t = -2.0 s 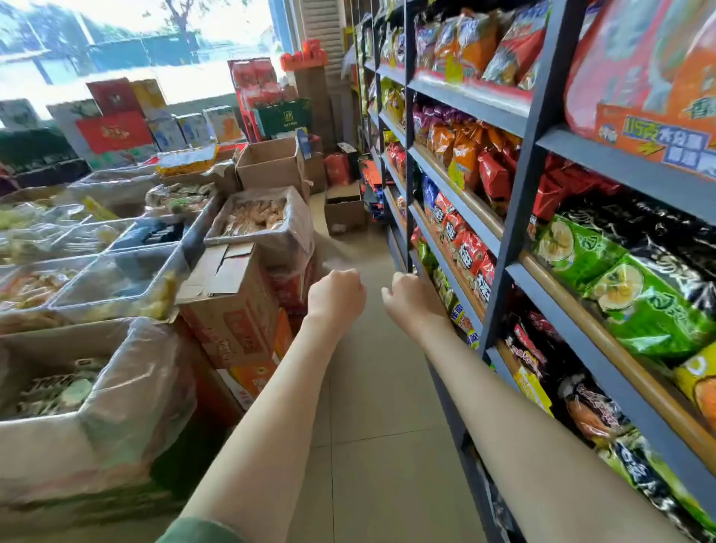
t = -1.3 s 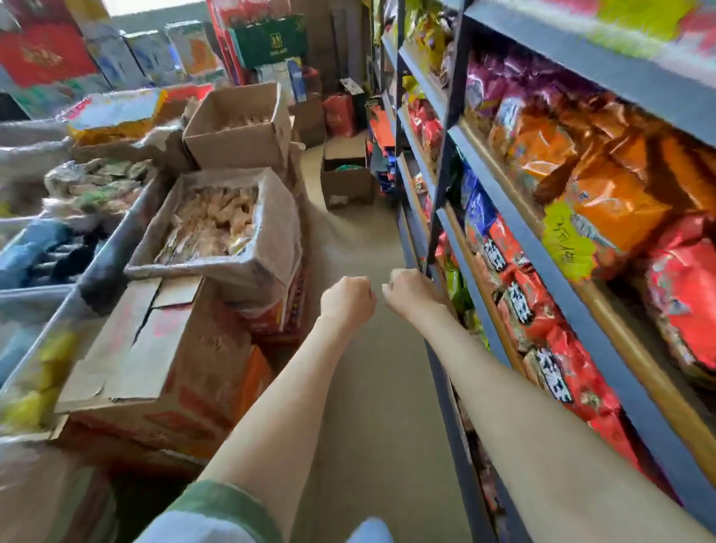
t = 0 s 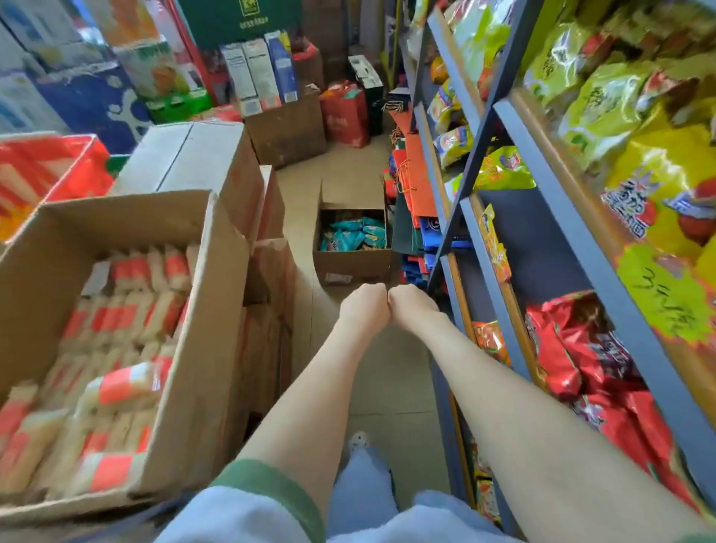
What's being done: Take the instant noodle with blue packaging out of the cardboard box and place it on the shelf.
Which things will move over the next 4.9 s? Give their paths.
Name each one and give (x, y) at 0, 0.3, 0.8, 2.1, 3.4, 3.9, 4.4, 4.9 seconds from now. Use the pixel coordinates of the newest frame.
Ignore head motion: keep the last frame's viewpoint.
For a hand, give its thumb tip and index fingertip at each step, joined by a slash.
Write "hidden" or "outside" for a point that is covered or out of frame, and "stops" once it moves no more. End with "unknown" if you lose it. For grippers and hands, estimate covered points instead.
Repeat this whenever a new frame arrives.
open cardboard box of noodles: (354, 238) (354, 238) (354, 238) (354, 238) (348, 241) (349, 277) (347, 323) (349, 316)
blue instant noodle packet: hidden hidden hidden (356, 216) (356, 261) (359, 302) (360, 355) (360, 343)
left hand: (380, 301)/(380, 298) (378, 234)/(376, 235) (353, 212)/(353, 220) (350, 224)/(347, 218) (348, 264)/(346, 266) (350, 308)/(350, 311) (347, 366)/(349, 367) (351, 351)/(351, 353)
right hand: (397, 304)/(391, 310) (386, 234)/(386, 242) (368, 220)/(370, 224) (360, 222)/(362, 219) (364, 263)/(359, 266) (368, 304)/(360, 306) (368, 365)/(359, 362) (370, 352)/(359, 346)

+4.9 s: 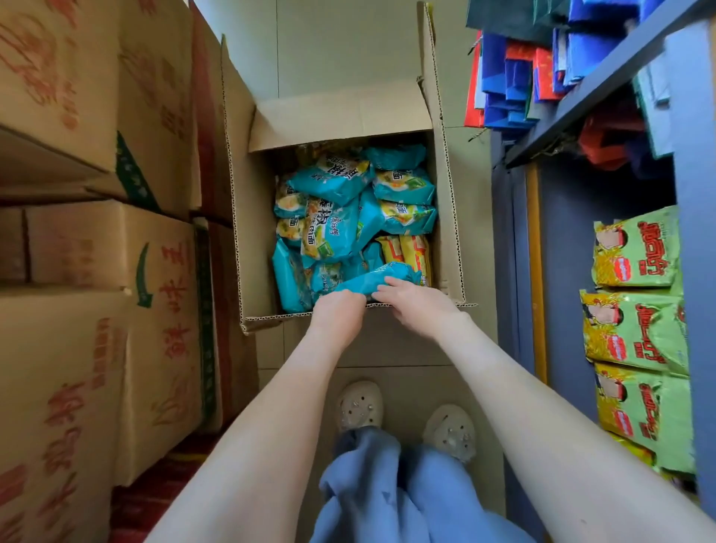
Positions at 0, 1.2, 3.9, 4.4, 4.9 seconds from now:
open cardboard box of noodles: (349, 213) (381, 223) stops
blue instant noodle packet: (375, 282) (482, 92) hidden hidden hidden
left hand: (353, 303)/(355, 302) (455, 1)/(449, 9) unknown
right hand: (397, 304)/(371, 288) (534, 28)/outside unknown

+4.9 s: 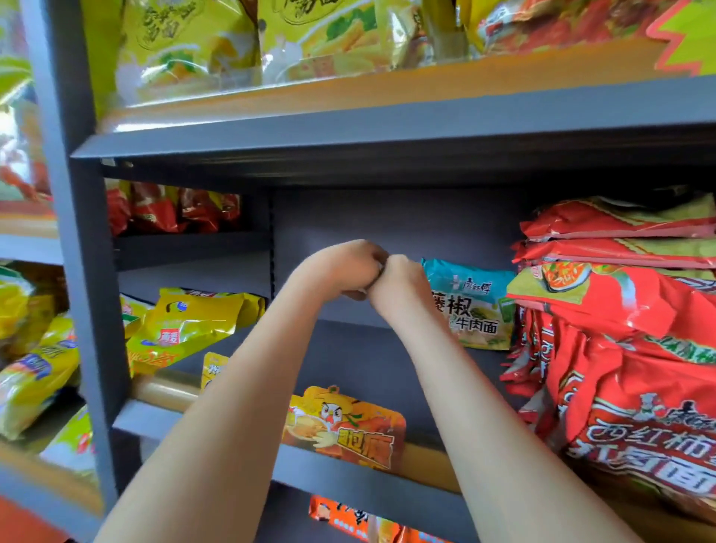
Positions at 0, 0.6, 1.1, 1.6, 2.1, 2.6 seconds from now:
left hand: (369, 273)/(393, 272) outside outside outside outside outside
right hand: (379, 277)/(380, 272) outside outside outside outside outside

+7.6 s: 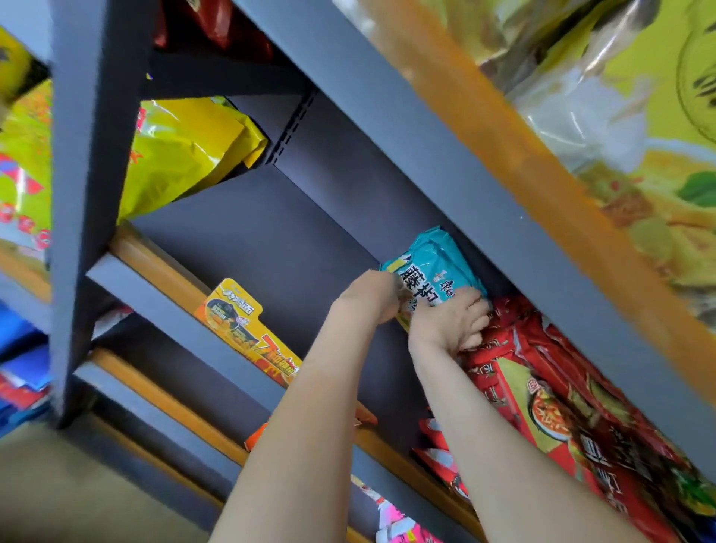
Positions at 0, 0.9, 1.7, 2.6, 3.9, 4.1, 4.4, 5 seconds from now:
blue instant noodle packet: (434, 280) hidden hidden (439, 316) hidden hidden hidden hidden
blue instant noodle packet: hidden outside outside (136, 452) (399, 298) (405, 297) (399, 286) hidden
left hand: (389, 290)/(392, 291) outside outside outside/(37, 525) (408, 326)/(381, 318) (418, 331)/(409, 323) (412, 316)/(404, 314) outside
right hand: (432, 300)/(459, 300) outside outside (164, 452)/(165, 411) (429, 292)/(429, 277) (446, 300)/(454, 275) (417, 294)/(440, 238) outside

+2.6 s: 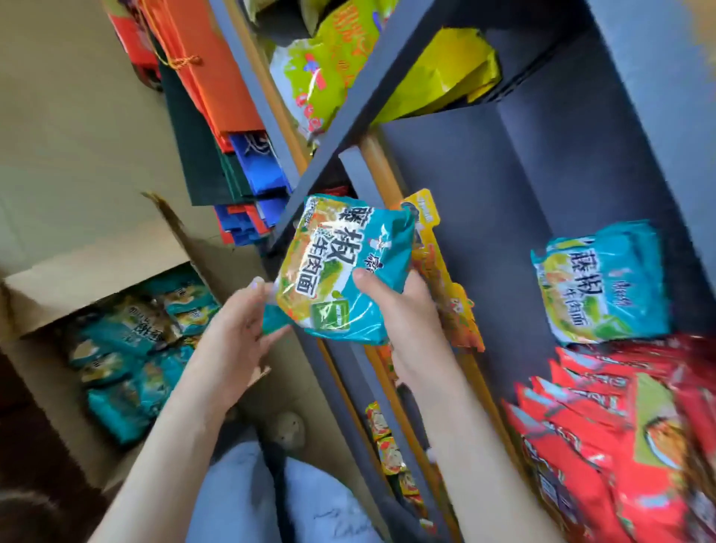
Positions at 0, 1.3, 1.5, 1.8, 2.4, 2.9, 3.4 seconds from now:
blue instant noodle packet: (341, 269) (559, 269) (566, 271) (566, 255) hidden hidden hidden
left hand: (267, 282)/(283, 281) (552, 302)/(527, 283) (561, 310)/(555, 301) (564, 291)/(555, 287) (204, 307)/(208, 302) (174, 366)/(171, 356) (191, 314)/(194, 328)
right hand: (353, 278)/(358, 257) (596, 281)/(604, 268) (611, 298)/(637, 279) (580, 276)/(643, 231) (221, 293)/(219, 270) (191, 348)/(201, 336) (202, 318)/(208, 312)

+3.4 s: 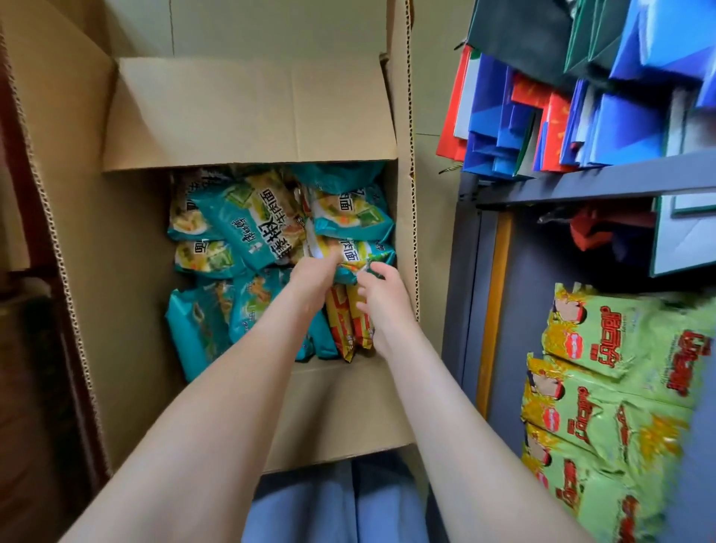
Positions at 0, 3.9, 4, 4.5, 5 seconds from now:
blue instant noodle packet: (302, 336) (302, 336) (302, 336) (302, 336) (299, 306)
left hand: (342, 249)/(335, 269) outside/(471, 502) (298, 451)/(303, 408) (292, 345)/(283, 340) (308, 322)/(293, 318)

